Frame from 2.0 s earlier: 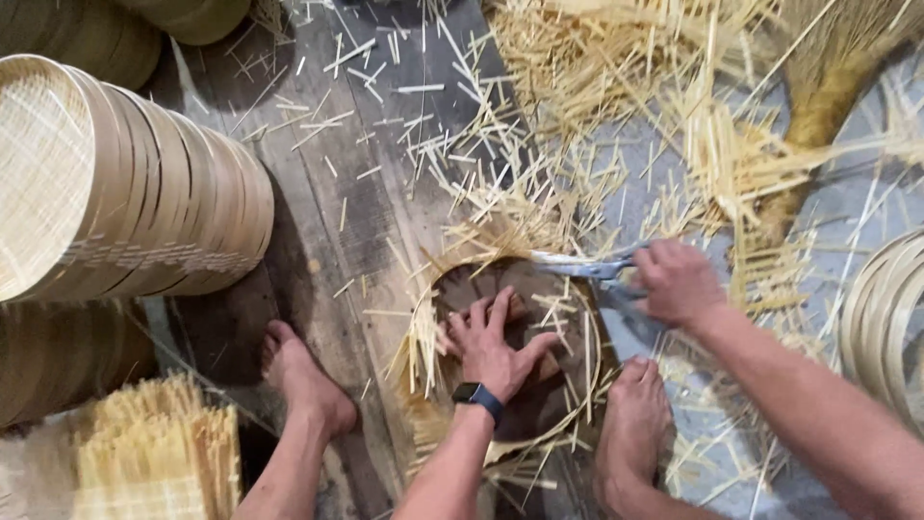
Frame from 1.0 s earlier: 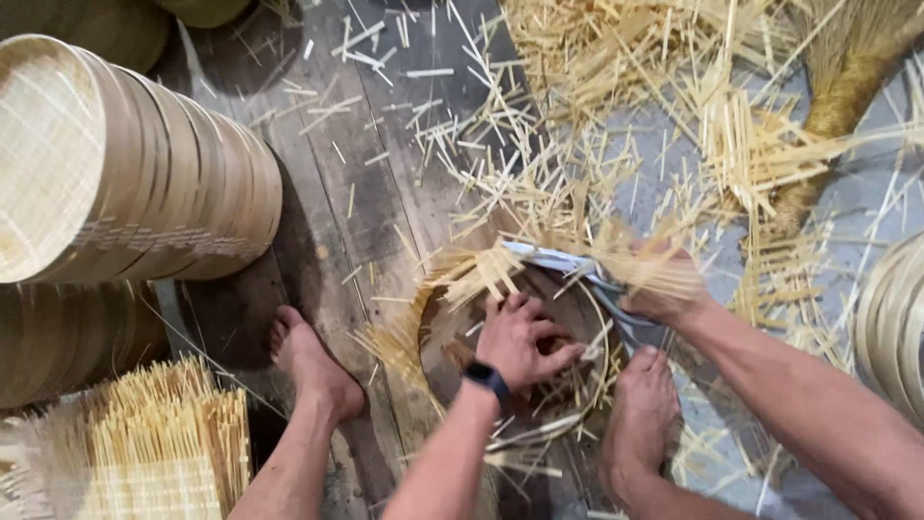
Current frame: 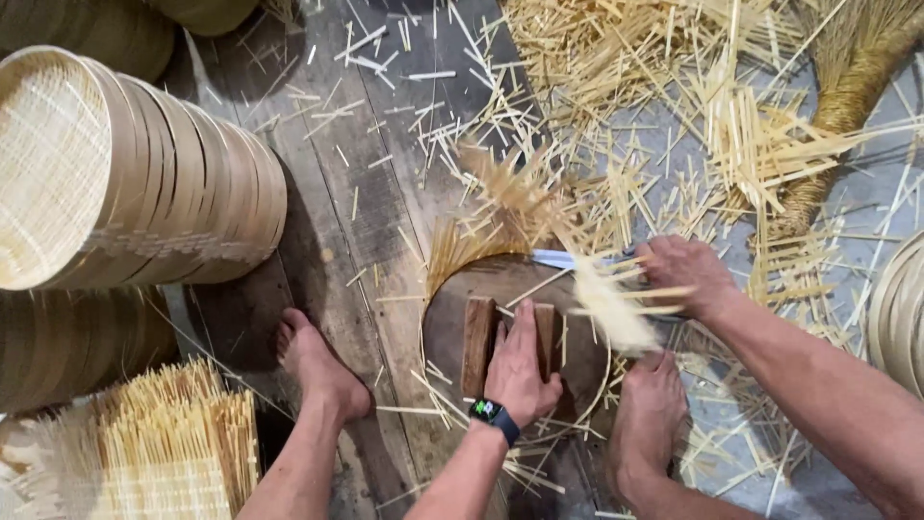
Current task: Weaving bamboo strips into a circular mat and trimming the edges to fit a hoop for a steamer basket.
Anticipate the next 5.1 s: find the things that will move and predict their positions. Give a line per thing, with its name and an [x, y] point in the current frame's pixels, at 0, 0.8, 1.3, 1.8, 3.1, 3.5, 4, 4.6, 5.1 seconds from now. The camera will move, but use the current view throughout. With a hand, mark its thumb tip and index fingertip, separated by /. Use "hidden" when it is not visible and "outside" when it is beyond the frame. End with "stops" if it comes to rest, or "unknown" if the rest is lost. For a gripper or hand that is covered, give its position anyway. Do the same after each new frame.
blue-grey metal scissors: [599, 264] [594, 268] [595, 280] [593, 278] [653, 279] [629, 288] [690, 251] stops
left hand: [555, 378]/[512, 299] [539, 319]/[502, 287] [547, 323]/[531, 301] [551, 332]/[535, 306] [533, 317]/[514, 287] [532, 316]/[513, 284] [525, 248]/[520, 242] [502, 252]/[494, 250] [436, 308]/[432, 306]
right hand: [643, 277]/[656, 264] [635, 268]/[634, 258] [645, 294]/[647, 280] [646, 271]/[643, 277] [663, 306]/[689, 273] [651, 304]/[665, 304] [629, 322]/[636, 312] [610, 328]/[615, 327] [605, 346]/[615, 343]

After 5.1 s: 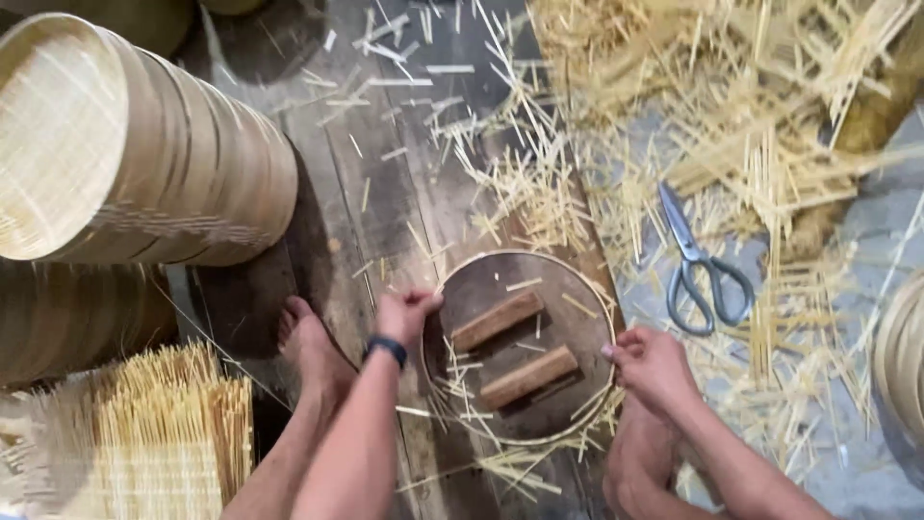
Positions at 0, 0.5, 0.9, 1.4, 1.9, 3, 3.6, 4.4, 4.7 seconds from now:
round woven bamboo tray: [520, 348] [520, 332] [517, 296] [494, 291] [502, 251] [506, 290] [41, 94] [11, 122] [45, 105]
round dark wooden mold with two handles: [520, 348] [525, 327] [519, 293] [498, 279] [567, 296] [606, 331] [522, 285] stops
square woven bamboo mat: [144, 451] [144, 451] [144, 451] [144, 451] [144, 451] [144, 451] [144, 451] [144, 451] outside
left hand: [437, 299]/[431, 297] [438, 354]/[434, 356] [501, 381]/[492, 379] [456, 344]/[448, 332] [441, 296]/[443, 257] [592, 379]/[572, 317] [133, 183]/[163, 171] [200, 242]/[183, 212] [268, 295]/[270, 290]
right hand: [605, 346]/[614, 344] [611, 321]/[617, 317] [605, 323]/[613, 322] [509, 330]/[512, 287] [605, 307]/[594, 291] [607, 383]/[600, 357] [627, 358]/[616, 342] [633, 345]/[626, 330] [613, 341]/[608, 326]

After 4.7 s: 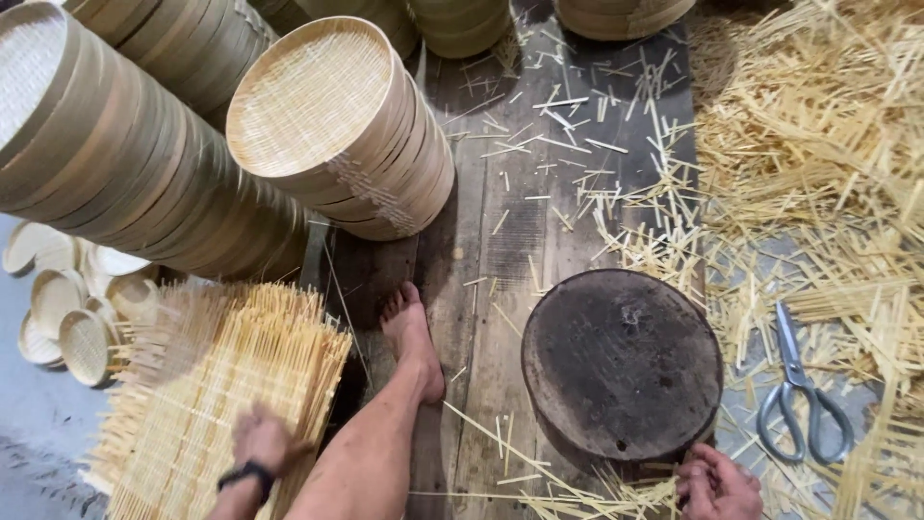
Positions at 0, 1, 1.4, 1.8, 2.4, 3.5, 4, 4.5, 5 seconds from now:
square woven bamboo mat: [217, 419] [670, 373] [673, 380] [680, 380] [655, 371] stops
thin bamboo hoop: hidden hidden hidden hidden outside outside [718, 348] [692, 418] [692, 344]
left hand: [408, 289]/[403, 286] [580, 462]/[639, 430] [537, 358]/[499, 335] [533, 358]/[529, 351] [503, 325]/[455, 305] [606, 293]/[625, 308] [547, 281]/[572, 297] [576, 287]/[585, 314] [548, 291]/[571, 319]
right hand: [700, 464]/[697, 447] [857, 400]/[760, 390] [746, 413]/[749, 412] [769, 415]/[794, 416] outside outside outside/[898, 269] [844, 362]/[807, 324] [885, 350]/[844, 331]

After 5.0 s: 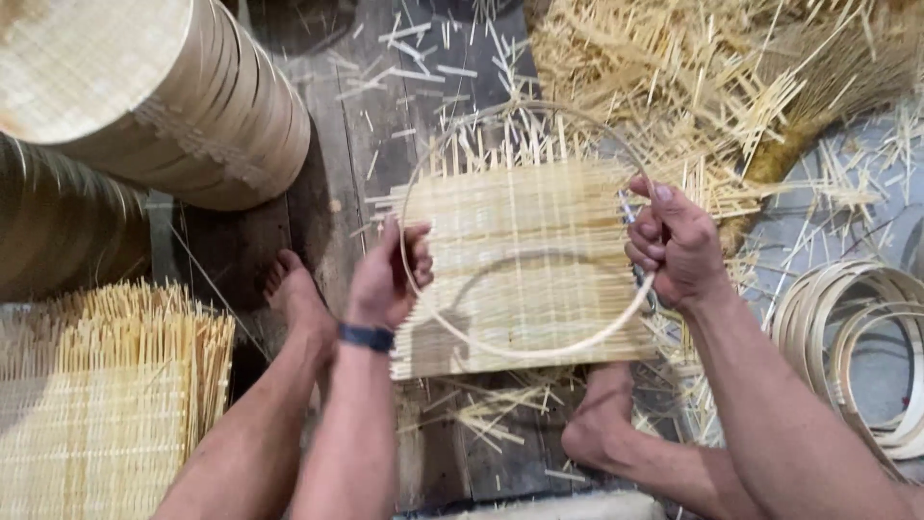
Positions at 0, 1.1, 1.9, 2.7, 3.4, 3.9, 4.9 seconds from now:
square woven bamboo mat: [520, 263] [520, 263] [520, 263] [524, 246] [521, 262] [512, 287] [510, 265]
thin bamboo hoop: [530, 231] [496, 269] [497, 279] [523, 258] [517, 276] [510, 298] [505, 262]
left hand: [395, 221]/[424, 242] [408, 278]/[401, 268] [408, 287]/[402, 278] [494, 179]/[492, 170] [494, 185]/[485, 205] [492, 201]/[482, 220] [416, 248]/[403, 244]
right hand: [662, 189]/[636, 184] [579, 257]/[585, 246] [581, 263]/[592, 255] [482, 358]/[478, 302] [520, 189]/[519, 198] [547, 208]/[554, 239] [728, 260]/[729, 256]

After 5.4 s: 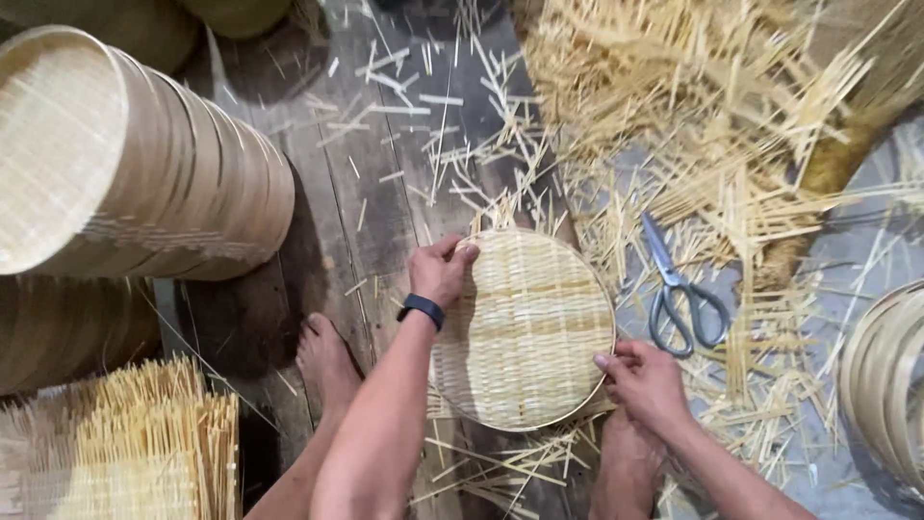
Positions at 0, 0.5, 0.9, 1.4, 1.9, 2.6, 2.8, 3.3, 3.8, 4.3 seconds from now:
blue-grey metal scissors: [673, 283] [673, 283] [673, 283] [660, 288] [682, 322] [650, 358] [630, 353] [599, 301] [613, 303] [611, 302]
round dark wooden mold with two handles: hidden hidden [518, 331] [495, 337] [491, 349] [496, 349] [497, 345] [499, 345] [505, 352] [509, 356]
square woven bamboo mat: [520, 329] [528, 337] [523, 334] [498, 340] [494, 353] [496, 355] [498, 351] [501, 349] [505, 356] [509, 360]
thin bamboo hoop: [520, 329] [528, 337] [518, 333] [495, 338] [491, 350] [496, 351] [497, 346] [499, 346] [505, 353] [509, 357]
left hand: [475, 247]/[465, 235] [425, 263]/[426, 266] [379, 315]/[409, 300] [535, 306]/[430, 317] [527, 364]/[444, 290] [539, 372]/[467, 292] [544, 366]/[467, 293] [541, 368]/[469, 291] [527, 392]/[494, 288] [521, 336]/[518, 304]
right hand: [599, 359]/[608, 352] [605, 354]/[607, 360] [671, 294]/[614, 297] [665, 337]/[695, 311] [653, 342]/[678, 353] [634, 377]/[665, 379] [615, 379]/[653, 355] [604, 316]/[633, 311] [638, 312]/[647, 304] [638, 319]/[650, 312]

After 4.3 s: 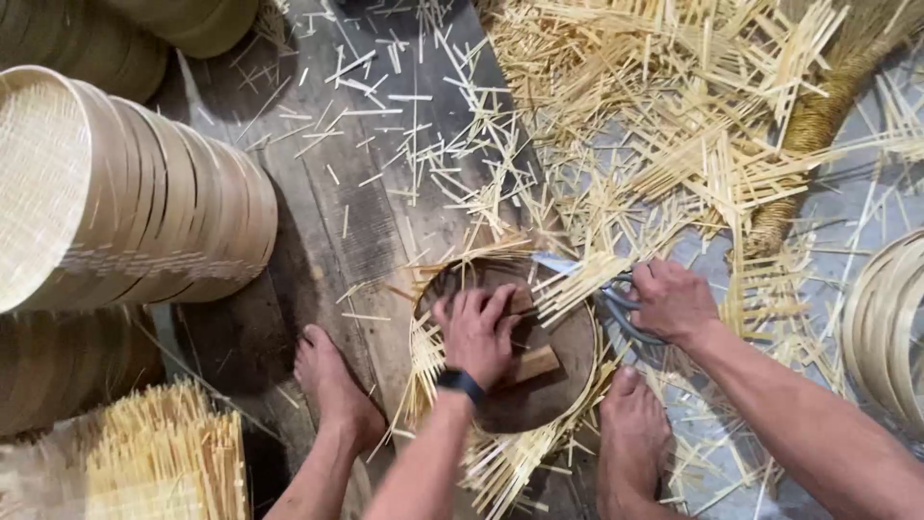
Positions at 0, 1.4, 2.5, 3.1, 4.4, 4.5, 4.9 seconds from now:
blue-grey metal scissors: [603, 280] [581, 278] [596, 276] [581, 267] [566, 283] [567, 283] [572, 250]
round dark wooden mold with two handles: [505, 344] [508, 352] [504, 349] [510, 356] [497, 370] stops
square woven bamboo mat: [505, 348] [506, 352] [504, 349] [510, 356] [497, 370] stops
thin bamboo hoop: [505, 345] [508, 352] [504, 349] [510, 356] [497, 370] stops
left hand: [515, 323]/[509, 291] [552, 338]/[477, 311] [522, 399]/[523, 326] [523, 326]/[500, 307] [557, 403]/[536, 374] stops
right hand: [633, 295]/[645, 286] [599, 294]/[620, 261] [623, 277]/[636, 270] [603, 275]/[609, 260] [598, 290]/[595, 264] [615, 294]/[607, 262] [648, 247]/[628, 216]

